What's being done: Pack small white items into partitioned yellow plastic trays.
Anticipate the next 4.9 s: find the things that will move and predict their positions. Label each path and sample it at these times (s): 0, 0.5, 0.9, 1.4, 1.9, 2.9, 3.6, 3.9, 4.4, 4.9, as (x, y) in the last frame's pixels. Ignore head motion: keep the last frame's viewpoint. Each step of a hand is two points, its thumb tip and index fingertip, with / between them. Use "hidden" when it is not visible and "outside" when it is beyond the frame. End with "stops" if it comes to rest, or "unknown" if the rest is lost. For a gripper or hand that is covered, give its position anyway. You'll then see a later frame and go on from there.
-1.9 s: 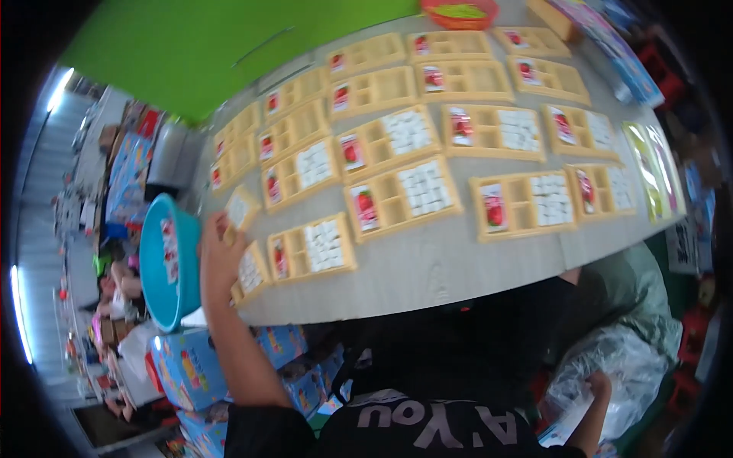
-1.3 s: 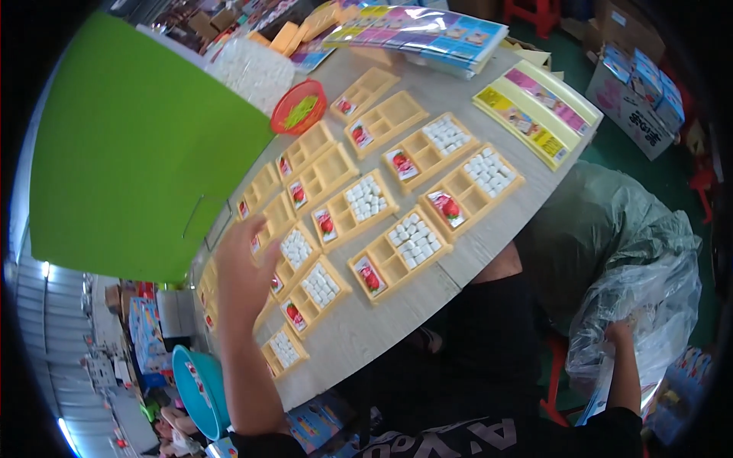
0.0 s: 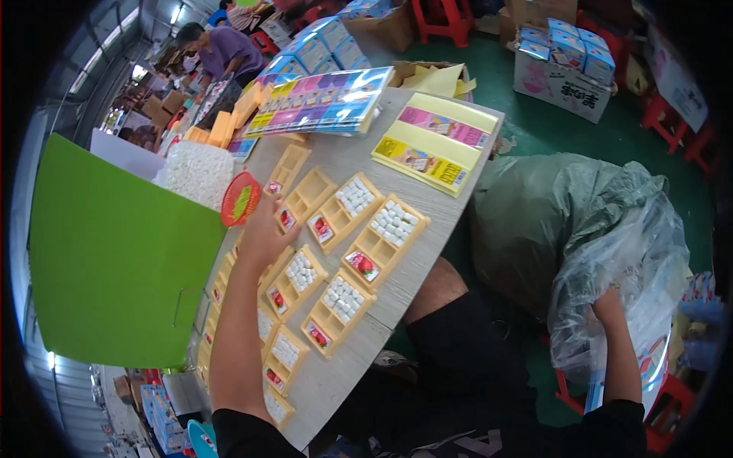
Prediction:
yellow partitioned tray with strawberry packet: (304, 200) (270, 228) (310, 323) (331, 385) (334, 382) (341, 380) (347, 377) (350, 376) stops
handful of white marshmallows: hidden hidden (600, 267) (338, 351) (321, 350) (333, 371) stops
left hand: (295, 226)/(277, 198) (267, 258)/(242, 223) (308, 364)/(266, 326) (341, 417)/(299, 397) (343, 412)/(299, 391) (338, 413)/(307, 393) (340, 403)/(329, 390) (339, 402)/(330, 389) (343, 397)/(328, 381) (342, 398)/(324, 380)
right hand: (585, 289)/(589, 272) (602, 301)/(606, 300) (587, 271)/(593, 269) (311, 373)/(310, 369) (294, 363)/(302, 361) (278, 378)/(296, 370) (357, 371)/(342, 367) (354, 367)/(344, 362) (353, 373)/(339, 367) (350, 377)/(338, 368)

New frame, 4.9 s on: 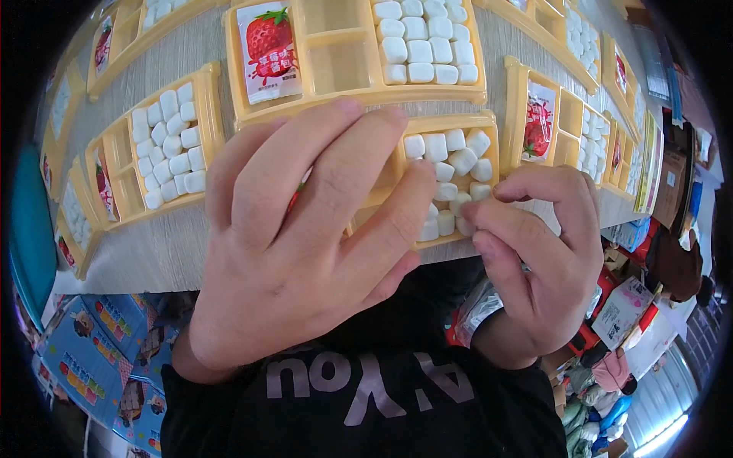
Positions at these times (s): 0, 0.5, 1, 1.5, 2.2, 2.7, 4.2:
yellow partitioned tray with strawberry packet: (395, 183) (398, 185) (388, 185) (388, 185) (390, 192) (399, 196) (351, 166)
handful of white marshmallows: (448, 181) (452, 181) (445, 180) (443, 188) (441, 196) (449, 199) (422, 180)
left hand: (398, 243)/(399, 175) (396, 243)/(410, 187) (387, 270)/(372, 199) (320, 250)/(301, 198) (402, 255)/(410, 202) (401, 250)/(419, 183) (373, 221)/(384, 108)
right hand: (480, 235)/(488, 203) (490, 192)/(489, 166) (466, 209)/(470, 181) (389, 208)/(386, 174) (486, 179)/(489, 153) (483, 191)/(489, 167) (506, 281)/(510, 274)

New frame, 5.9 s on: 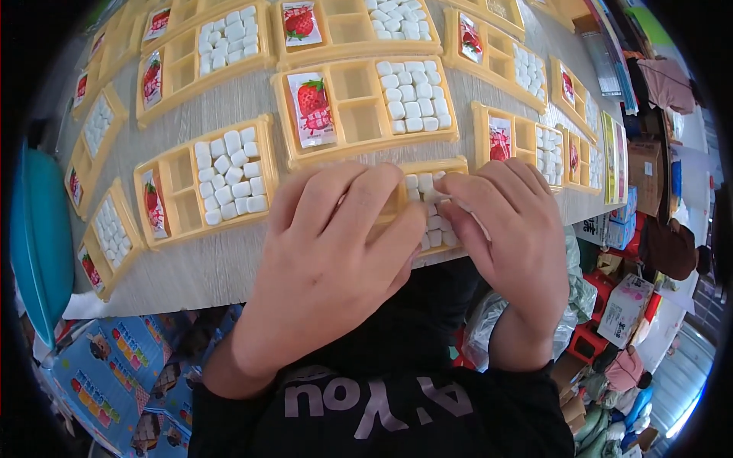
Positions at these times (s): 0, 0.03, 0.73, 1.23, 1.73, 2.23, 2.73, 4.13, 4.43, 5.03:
yellow partitioned tray with strawberry packet: (395, 211) (397, 209) (418, 206) (418, 204) (414, 198) (410, 200) (409, 203) (463, 282) (514, 283) (617, 73)
handful of white marshmallows: (433, 210) (433, 210) (438, 212) (438, 212) (438, 212) (438, 212) (438, 212) (465, 286) (492, 266) (615, 98)
left hand: (389, 248)/(406, 209) (389, 248)/(405, 214) (403, 257)/(427, 195) (411, 264)/(431, 193) (413, 265)/(424, 189) (407, 265)/(423, 198) (406, 266)/(423, 199) (422, 297)/(430, 216) (439, 286)/(453, 211) (323, 270)/(297, 226)
right hand: (451, 212)/(450, 186) (449, 213)/(449, 189) (467, 206)/(485, 184) (467, 207)/(470, 188) (471, 196)/(474, 175) (472, 207)/(476, 191) (466, 201)/(470, 181) (451, 298)/(469, 215) (470, 291)/(474, 205) (595, 127)/(607, 61)

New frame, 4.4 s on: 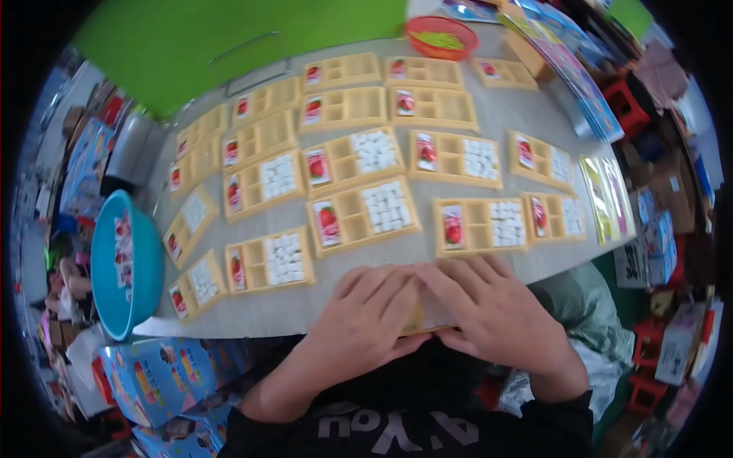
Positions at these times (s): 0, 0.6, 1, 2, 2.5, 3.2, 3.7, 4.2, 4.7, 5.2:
yellow partitioned tray with strawberry packet: (418, 309) (516, 130) (525, 110) stops
yellow partitioned tray with strawberry packet: (433, 108) (433, 108) (433, 108) (433, 108) (433, 108) (432, 95) (382, 289) (353, 264) (348, 257) (338, 259)
handful of white marshmallows: (435, 309) (552, 142) (548, 117) stops
left hand: (419, 333)/(413, 277) (336, 320)/(320, 292) (332, 316)/(331, 303) (338, 311)/(337, 300) (344, 312)/(343, 300) (345, 305)/(342, 300) (314, 306)/(315, 285) (339, 301)/(321, 251) (339, 286)/(322, 239) (338, 292)/(315, 242)
right hand: (442, 336)/(416, 270) (552, 175)/(541, 107) (549, 137)/(537, 91) (545, 181)/(549, 145) (526, 157)/(524, 122) (462, 113)/(467, 108) (425, 314)/(423, 309) (581, 323)/(583, 320) (546, 380)/(552, 379) (532, 392)/(545, 386)

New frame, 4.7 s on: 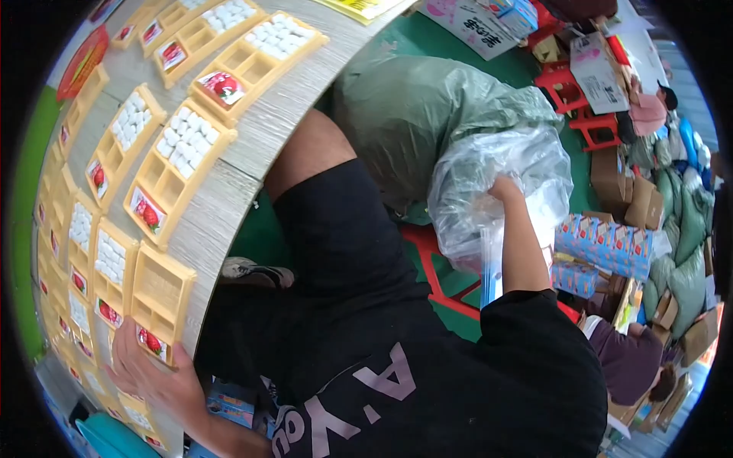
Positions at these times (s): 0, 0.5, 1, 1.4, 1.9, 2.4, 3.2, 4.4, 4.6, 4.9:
handful of white marshmallows: hidden hidden hidden hidden hidden (453, 162) (176, 233) (160, 269) (158, 296) (158, 295)
left hand: (168, 338)/(124, 323) (171, 344)/(126, 329) (173, 342)/(128, 328) (190, 337)/(144, 322) (188, 339)/(140, 322) (189, 337)/(140, 319) (191, 338)/(144, 319) stops
right hand: (483, 186)/(488, 180) (481, 204)/(488, 189) (471, 192)/(484, 183) (475, 180)/(483, 173) (500, 179)/(507, 178) (401, 168)/(406, 165) (127, 271)/(131, 264) (110, 302)/(113, 290) (96, 311)/(105, 298) (84, 262)/(95, 248)

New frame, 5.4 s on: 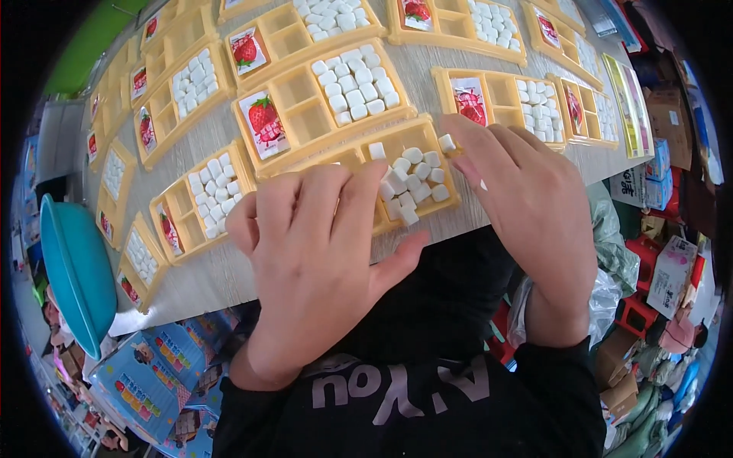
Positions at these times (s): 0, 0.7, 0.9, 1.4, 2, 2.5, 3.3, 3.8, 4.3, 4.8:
yellow partitioned tray with strawberry packet: (376, 183) (376, 183) (376, 183) (376, 183) (376, 183) (366, 190) (372, 195) (371, 196) (377, 193) (382, 202)
handful of white marshmallows: (411, 180) (411, 180) (411, 180) (411, 180) (411, 180) (405, 188) (410, 187) (410, 189) (416, 187) (423, 197)
left hand: (390, 234)/(371, 179) (370, 206)/(363, 182) (362, 201)/(358, 179) (380, 182)/(387, 153) (349, 194)/(360, 162) (368, 211)/(370, 178) (363, 214)/(366, 173) (362, 207)/(366, 173) (363, 206)/(369, 170) (381, 243)/(403, 183)
right hand: (469, 163)/(459, 127) (457, 161)/(450, 132) (436, 158)/(423, 132) (461, 175)/(445, 158) (454, 174)/(437, 150) (433, 178)/(409, 152) (418, 192)/(425, 160) (432, 187)/(442, 152) (436, 153)/(445, 148) (462, 172)/(447, 159)

